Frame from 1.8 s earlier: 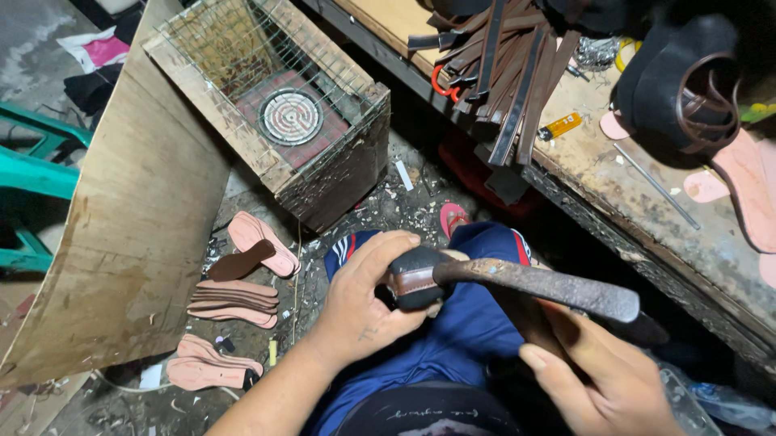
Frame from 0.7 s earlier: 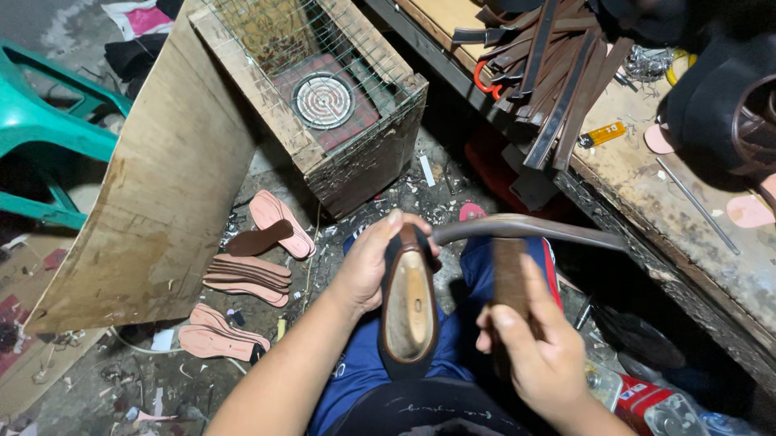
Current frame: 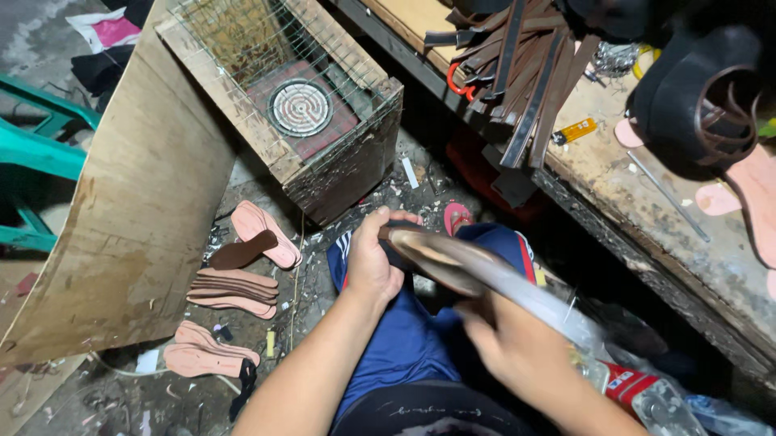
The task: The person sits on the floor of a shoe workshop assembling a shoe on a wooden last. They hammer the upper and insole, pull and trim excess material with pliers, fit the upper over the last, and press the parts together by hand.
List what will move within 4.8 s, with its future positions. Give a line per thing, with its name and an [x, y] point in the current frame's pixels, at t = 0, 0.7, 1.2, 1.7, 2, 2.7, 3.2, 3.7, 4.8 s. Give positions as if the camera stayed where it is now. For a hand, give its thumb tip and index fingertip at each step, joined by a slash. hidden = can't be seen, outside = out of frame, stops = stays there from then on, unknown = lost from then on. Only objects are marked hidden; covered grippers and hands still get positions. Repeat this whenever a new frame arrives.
cobbler's hammer with wooden handle: [515, 297] [555, 293] [516, 252] [529, 297] [517, 303] [590, 297] [561, 280] [583, 281] [565, 309]
black shoe on wooden last: [436, 259] [448, 267] [452, 276] [445, 260] [444, 256] [444, 267] [438, 245] [446, 254] [437, 281]
left hand: [379, 214]/[397, 220] [434, 273]/[428, 251] [439, 296]/[430, 267] [432, 257]/[418, 238] [433, 254]/[417, 237] [435, 280]/[422, 255] [441, 218]/[411, 216] [440, 239]/[408, 231] [421, 325]/[434, 260]
right hand: [475, 314]/[485, 308] [547, 329]/[560, 295] [515, 290]/[520, 249] [512, 328]/[527, 291] [508, 332]/[519, 310] [560, 326]/[571, 299] [544, 311]/[554, 290] [565, 309]/[585, 282] [560, 345]/[576, 310]

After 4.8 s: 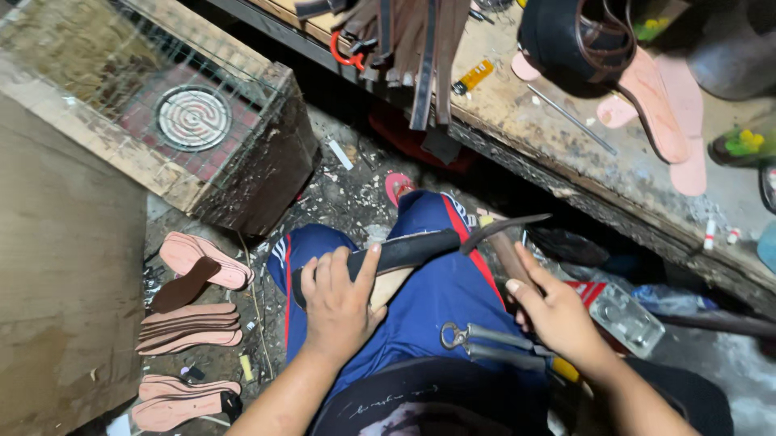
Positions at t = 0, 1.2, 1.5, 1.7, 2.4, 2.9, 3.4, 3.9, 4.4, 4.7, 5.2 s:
cobbler's hammer with wooden handle: [507, 254] [634, 178] [627, 178] stops
black shoe on wooden last: [386, 262] [332, 265] [306, 271] [301, 282] [264, 295] [284, 280] [299, 277] [240, 271] [241, 274] [259, 286] [318, 294]
grey-handled pincer pliers: [487, 343] [487, 343] [488, 359] [493, 356] [314, 366] [318, 355] [347, 341] [388, 304] [529, 106] [531, 121] [531, 121]
left hand: [384, 308]/[375, 243] [285, 266]/[344, 239] [260, 272]/[323, 236] [256, 285]/[320, 245] [267, 289]/[259, 220] [274, 315]/[322, 239] [309, 290]/[335, 243] [182, 251]/[233, 214] [208, 263]/[206, 219] [264, 282]/[255, 231] [218, 235]/[246, 202]
right hand: [516, 285]/[523, 247] [623, 210]/[642, 193] [513, 349]/[526, 325] [515, 345]/[526, 327] [369, 341]/[349, 331] [372, 329]/[352, 327] [370, 327]/[367, 334] [393, 299]/[392, 299] [516, 116]/[531, 71] [472, 153]/[481, 133] [353, 302]/[354, 277]

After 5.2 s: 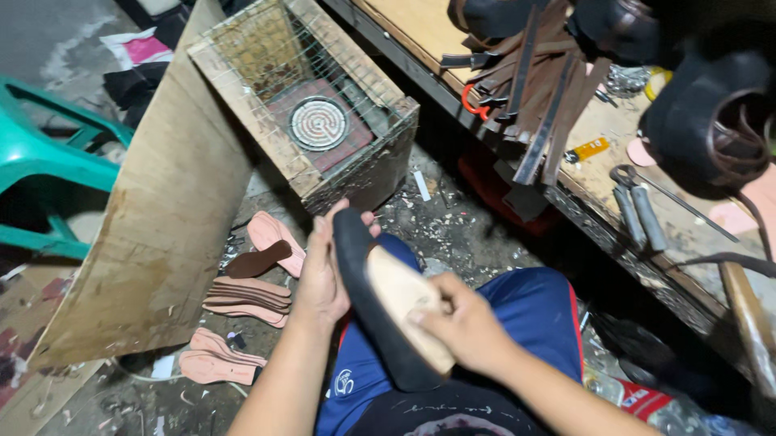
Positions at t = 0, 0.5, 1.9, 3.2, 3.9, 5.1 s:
black shoe on wooden last: [388, 300] [359, 318] [375, 262] [375, 262] [390, 297] [459, 296]
black and brown leather strap: [542, 127] [542, 130] [561, 136] [378, 276] [381, 283] [457, 309]
left hand: [325, 222]/[350, 203] [340, 235]/[362, 232] [538, 175]/[547, 170] [327, 261]/[343, 263] [349, 304]/[362, 296] [442, 309]/[433, 275]
right hand: [414, 319]/[417, 298] [529, 171]/[523, 183] [546, 128]/[556, 89] [434, 300]/[440, 312] [420, 298]/[413, 312] [477, 317]/[471, 298]

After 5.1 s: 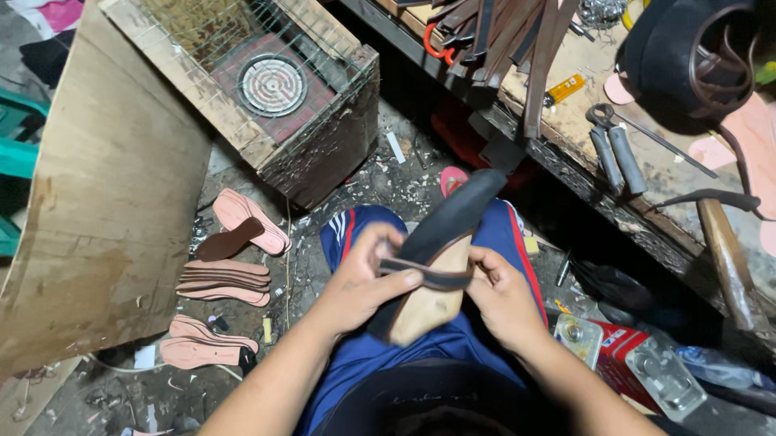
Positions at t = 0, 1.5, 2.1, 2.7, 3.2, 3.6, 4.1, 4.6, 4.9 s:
black shoe on wooden last: [434, 260] [422, 244] [424, 242] [424, 242] [429, 241] [429, 241] [425, 241] [436, 238] [441, 239]
black and brown leather strap: [430, 276] [425, 226] [424, 226] [421, 227] [423, 228] [423, 227] [424, 228] [426, 236] [425, 240]
left hand: [418, 276]/[407, 241] [423, 278]/[419, 222] [426, 276]/[417, 247] [421, 267]/[418, 256] [424, 262]/[421, 253] [425, 263]/[420, 256] [421, 264]/[419, 230] [416, 251]/[417, 235] [413, 252]/[413, 242]
right hand: [457, 279]/[450, 260] [441, 241]/[431, 227] [449, 260]/[425, 237] [448, 257]/[429, 241] [436, 275]/[429, 239] [436, 275]/[430, 241] [434, 272]/[429, 247] [476, 247]/[470, 227] [684, 260]/[731, 233]

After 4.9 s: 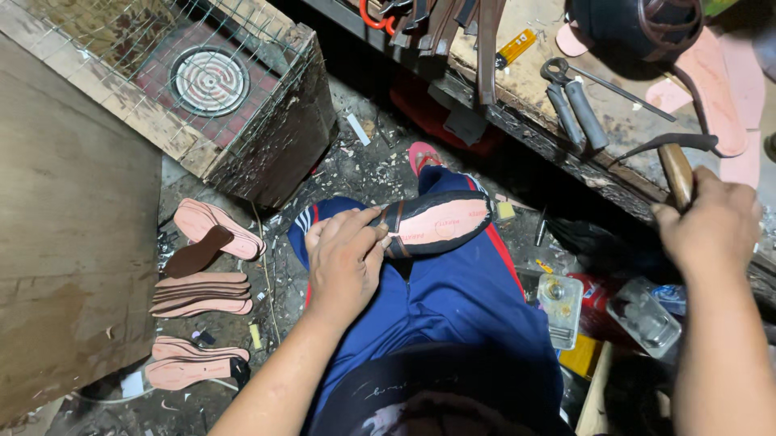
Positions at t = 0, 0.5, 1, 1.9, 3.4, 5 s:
cobbler's hammer with wooden handle: [679, 177] [491, 243] [492, 256] [644, 188] [669, 181] [669, 181]
black shoe on wooden last: [410, 226] [408, 227] [407, 231] [417, 221] [427, 260] [233, 86]
black and brown leather strap: [395, 228] [398, 226] [395, 226] [406, 224] [455, 237] [231, 87]
left hand: [386, 242]/[384, 232] [387, 234]/[386, 225] [404, 265]/[377, 213] [414, 258]/[402, 194] [379, 227]/[429, 245] [221, 162]/[234, 131]
right hand: [655, 206]/[696, 173] [512, 279]/[510, 241] [477, 284]/[471, 248] [627, 223]/[659, 193] [499, 194]/[479, 203] outside

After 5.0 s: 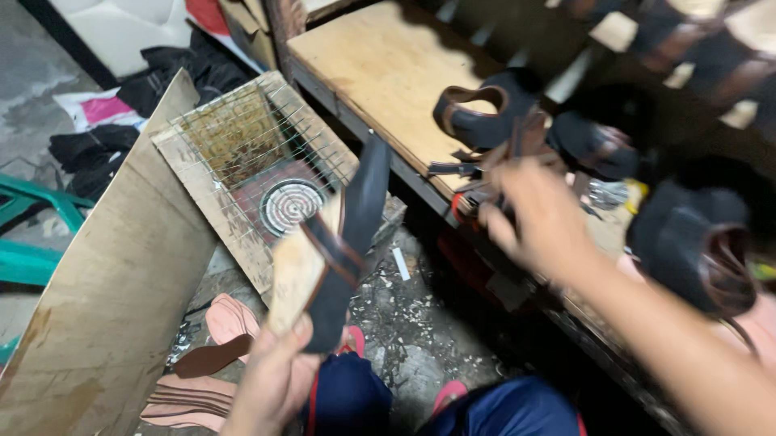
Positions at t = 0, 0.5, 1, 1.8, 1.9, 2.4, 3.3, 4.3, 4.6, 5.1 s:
black shoe on wooden last: [333, 248] outside outside hidden hidden hidden hidden hidden hidden hidden
black and brown leather strap: [332, 248] outside outside hidden hidden hidden hidden hidden hidden hidden
bare wooden shoe last: hidden hidden outside [413, 183] [416, 215] [426, 361] [461, 414] [453, 409] [457, 414] outside
left hand: [305, 317]/[318, 281] [281, 13]/[263, 4] outside outside outside/[363, 22] [463, 397]/[444, 339] outside/[449, 374] outside/[430, 371] outside/[428, 382] [474, 422]/[467, 369]

